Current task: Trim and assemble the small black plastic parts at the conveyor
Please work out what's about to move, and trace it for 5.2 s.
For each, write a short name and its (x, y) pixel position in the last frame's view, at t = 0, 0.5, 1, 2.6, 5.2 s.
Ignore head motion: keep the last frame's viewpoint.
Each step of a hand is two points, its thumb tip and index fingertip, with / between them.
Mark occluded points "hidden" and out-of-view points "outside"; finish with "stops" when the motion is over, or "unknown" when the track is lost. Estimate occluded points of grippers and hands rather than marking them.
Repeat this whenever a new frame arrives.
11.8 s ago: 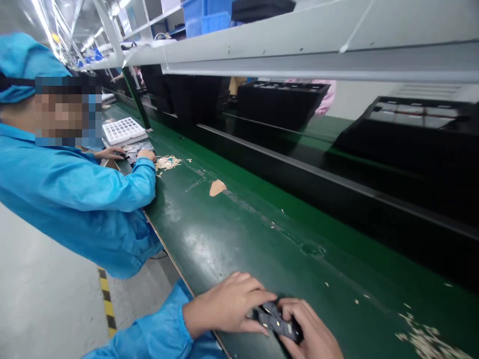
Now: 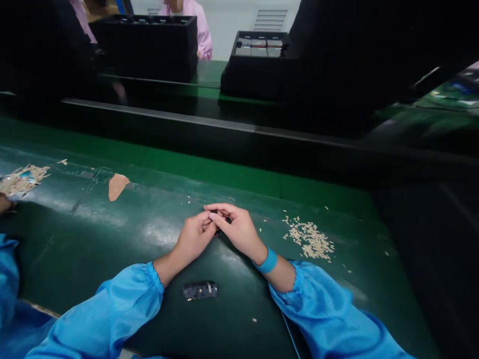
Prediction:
small black plastic part: (216, 217) (217, 222) (214, 219) (192, 285) outside
left hand: (221, 221)/(223, 220) (221, 222)/(221, 225) (219, 220)/(219, 220) (196, 321)/(195, 276) unknown
right hand: (211, 215)/(206, 208) (214, 215)/(206, 209) (223, 213)/(212, 205) (205, 304)/(206, 304) outside

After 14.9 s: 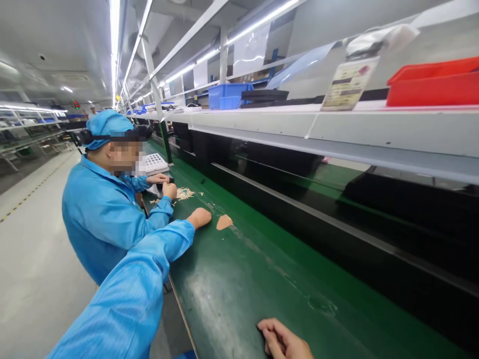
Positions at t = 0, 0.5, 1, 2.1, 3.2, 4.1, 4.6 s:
small black plastic part: (258, 255) (326, 309) (331, 314) (330, 307) (334, 309) (335, 315) (335, 316)
left hand: (218, 219)/(217, 213) (328, 296)/(320, 305) (336, 319)/(338, 325) (335, 311)/(336, 310) (339, 316)/(338, 313) (342, 321)/(348, 325) (343, 321)/(348, 323)

